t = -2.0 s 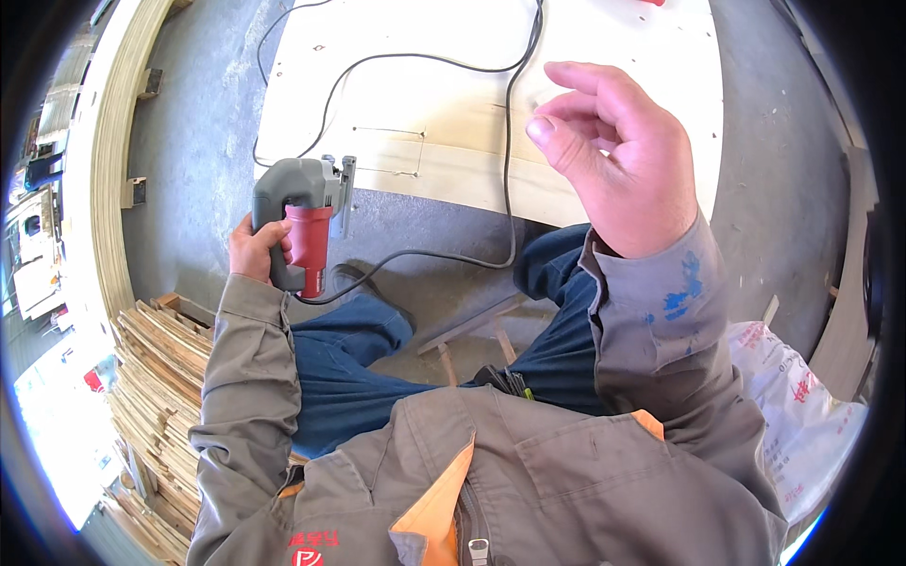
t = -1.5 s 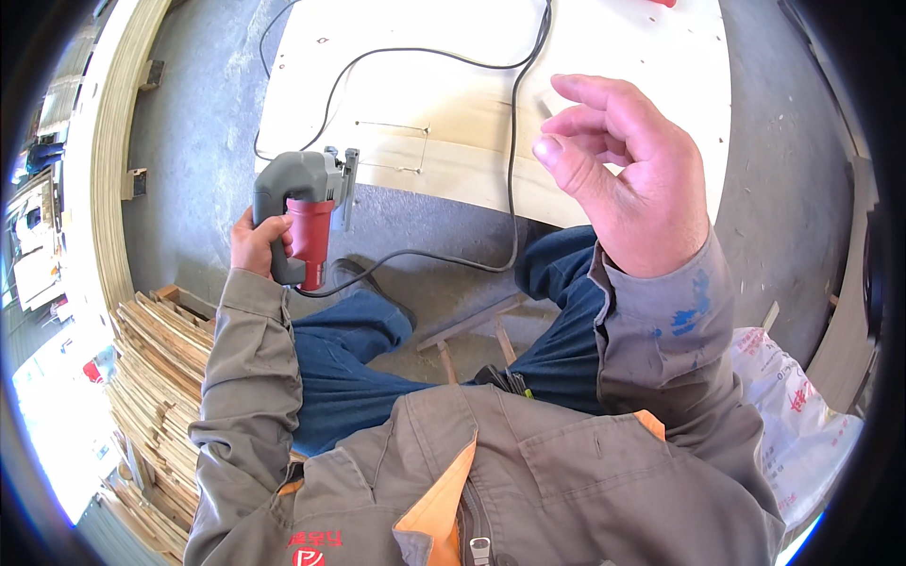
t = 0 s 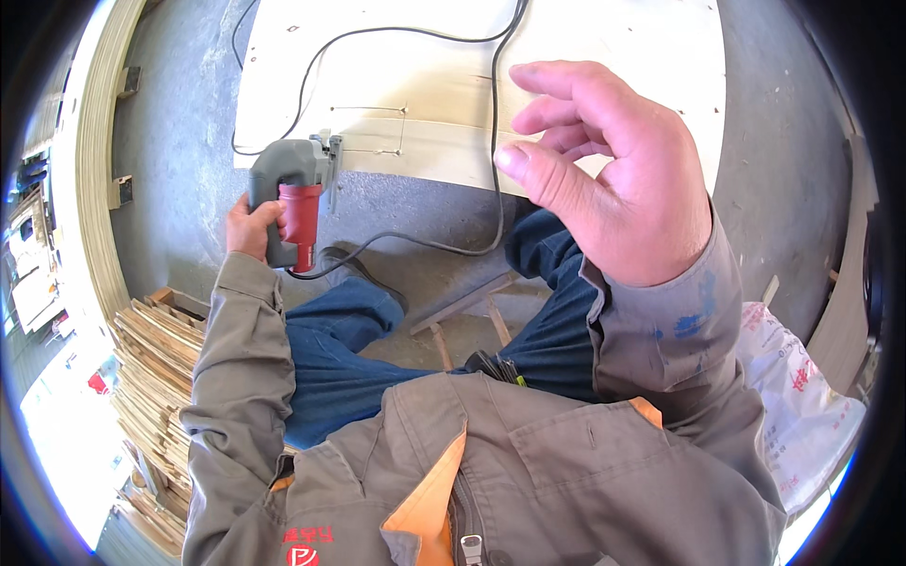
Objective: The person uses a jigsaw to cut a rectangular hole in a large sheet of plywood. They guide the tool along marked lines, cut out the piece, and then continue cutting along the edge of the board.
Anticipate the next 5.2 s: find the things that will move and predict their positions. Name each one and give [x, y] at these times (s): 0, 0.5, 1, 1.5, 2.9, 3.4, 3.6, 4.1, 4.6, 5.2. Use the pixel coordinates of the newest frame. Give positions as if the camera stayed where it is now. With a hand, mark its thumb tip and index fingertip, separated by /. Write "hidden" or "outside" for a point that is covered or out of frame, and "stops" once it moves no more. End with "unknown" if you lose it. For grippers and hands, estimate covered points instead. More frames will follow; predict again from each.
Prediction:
right hand: [515, 155]/[522, 79] [509, 200]/[507, 114] [502, 283]/[500, 165] [520, 270]/[479, 205] [505, 267]/[493, 160] [506, 268]/[495, 170] [507, 266]/[495, 168] [497, 259]/[492, 163] [499, 249]/[488, 153] [496, 241]/[485, 143]

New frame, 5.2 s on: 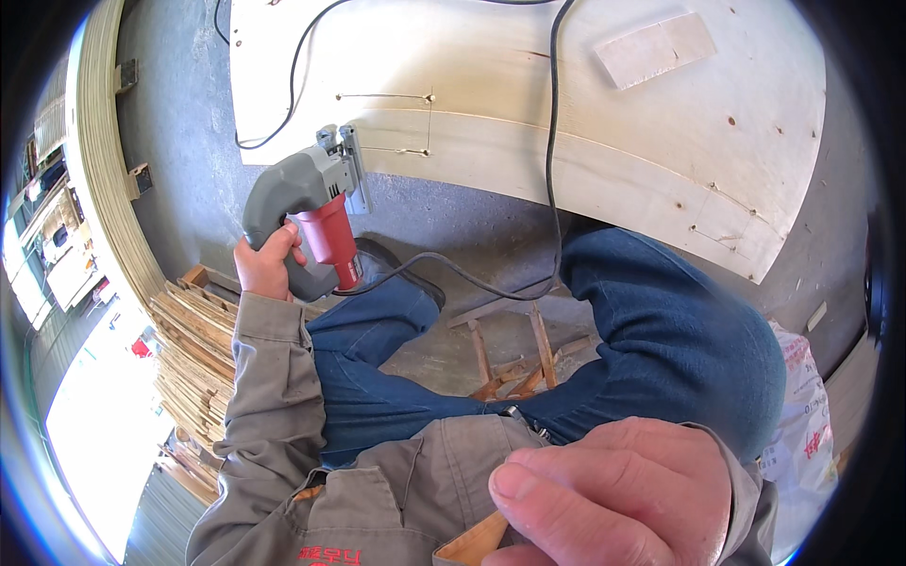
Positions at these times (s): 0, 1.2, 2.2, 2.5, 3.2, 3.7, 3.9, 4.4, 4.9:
red and gray corded jigsaw: [311, 208] [311, 203] [309, 199] [309, 198] [308, 194] [308, 192] stops

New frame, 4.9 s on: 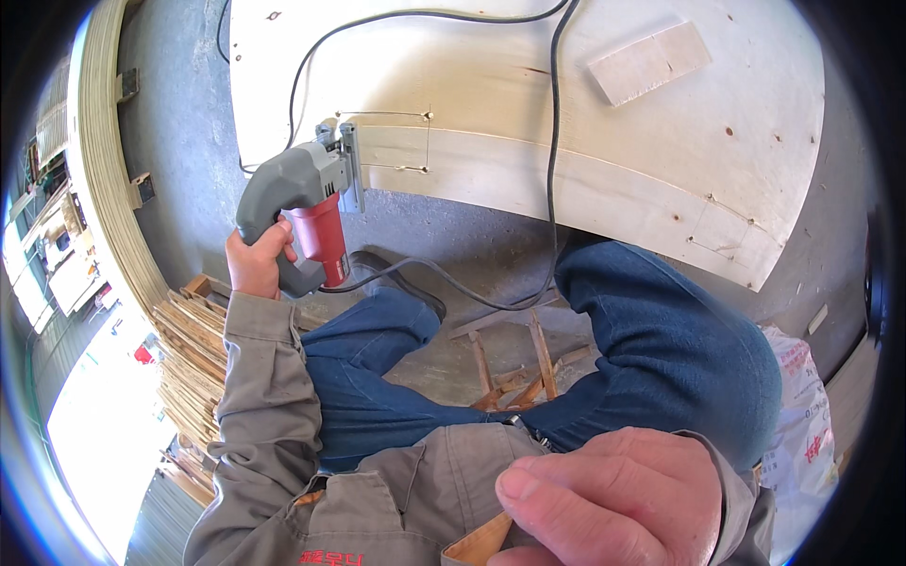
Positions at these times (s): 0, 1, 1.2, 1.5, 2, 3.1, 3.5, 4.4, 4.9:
red and gray corded jigsaw: [304, 202] [303, 199] [303, 199] [302, 198] [303, 196] [304, 191] [302, 190] [302, 186] [302, 182]
right hand: [515, 531]/[530, 497] [520, 520]/[524, 484] [525, 520]/[525, 485] [526, 520]/[529, 485] [519, 522]/[527, 486] [520, 528]/[535, 485] [531, 521]/[540, 483] [528, 521]/[541, 480] [534, 521]/[548, 482]

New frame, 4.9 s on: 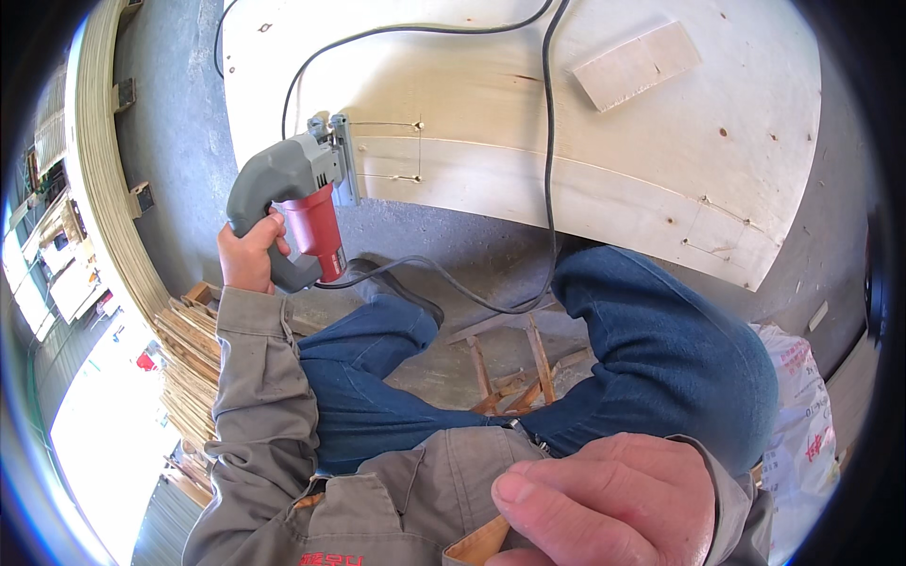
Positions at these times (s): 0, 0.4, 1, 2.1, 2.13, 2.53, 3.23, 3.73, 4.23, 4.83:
red and gray corded jigsaw: [296, 195] [295, 195] [294, 190] [299, 192] [301, 191] [296, 197] [292, 196] [223, 258] [230, 301] [358, 298]
left hand: [275, 215]/[276, 212] [275, 213]/[275, 210] [273, 210]/[273, 204] [282, 204]/[279, 200] [282, 203]/[280, 199] [280, 201]/[272, 197] [278, 199]/[269, 193] [203, 277]/[195, 265] [226, 315]/[219, 305] [349, 313]/[334, 303]
right hand: [516, 526]/[522, 493] [516, 525]/[523, 494] [529, 525]/[532, 490] [493, 535]/[505, 496] [488, 537]/[504, 495] [492, 502]/[490, 456] [485, 448]/[475, 392] [479, 445]/[464, 399] [489, 426]/[477, 393] [475, 436]/[492, 404]

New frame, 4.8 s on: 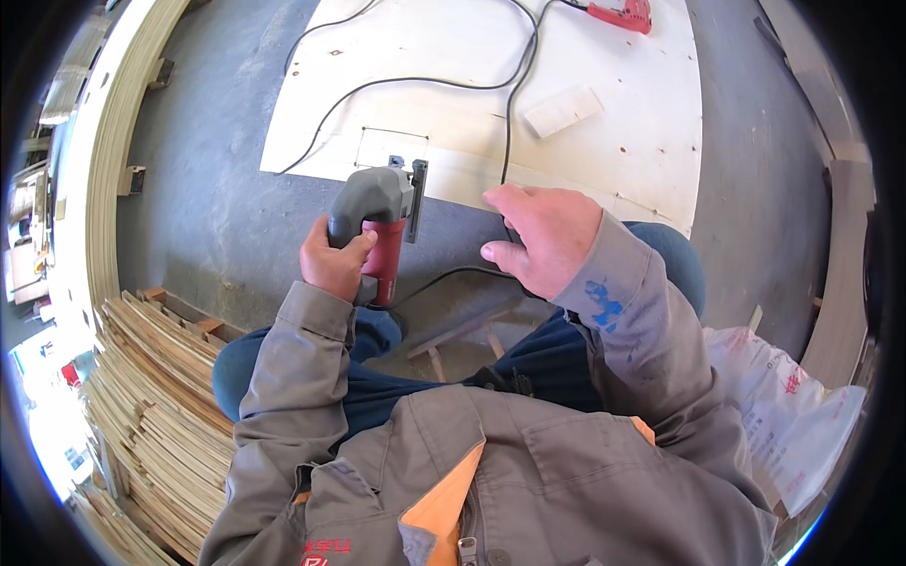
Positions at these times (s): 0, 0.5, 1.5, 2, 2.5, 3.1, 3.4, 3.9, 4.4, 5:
red and gray corded jigsaw: [379, 222] [391, 221] [397, 214] [402, 211] [398, 204] stops
left hand: [369, 233]/[356, 228] [382, 235]/[370, 228] [390, 225]/[377, 219] [398, 211]/[387, 212] [392, 210]/[382, 210] [395, 209]/[389, 213] stops
right hand: [497, 248]/[507, 215] [524, 247]/[532, 209] [533, 256]/[523, 199] [553, 274]/[539, 199] [549, 288]/[527, 210] [570, 307]/[543, 253] stops

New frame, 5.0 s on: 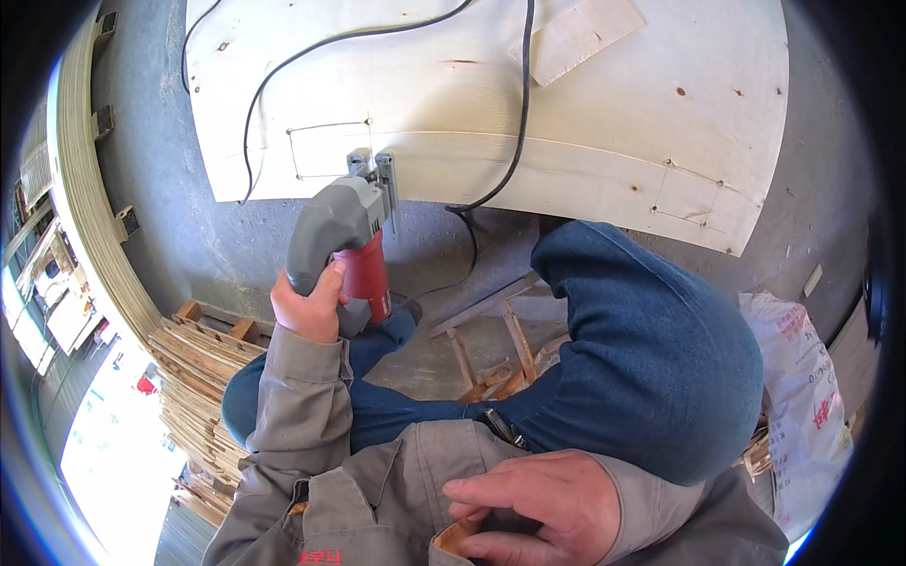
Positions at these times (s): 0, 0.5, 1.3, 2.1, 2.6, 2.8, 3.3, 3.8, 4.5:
left hand: [336, 262]/[336, 261] [337, 260]/[335, 257] [336, 257]/[335, 253] [337, 252]/[334, 249] [336, 249]/[333, 246] [336, 248]/[333, 244] [335, 247]/[333, 243] stops
right hand: [476, 549]/[456, 495] [479, 550]/[460, 496] [483, 548]/[466, 493] [487, 549]/[469, 497] [489, 549]/[471, 497] [489, 549]/[473, 495] stops

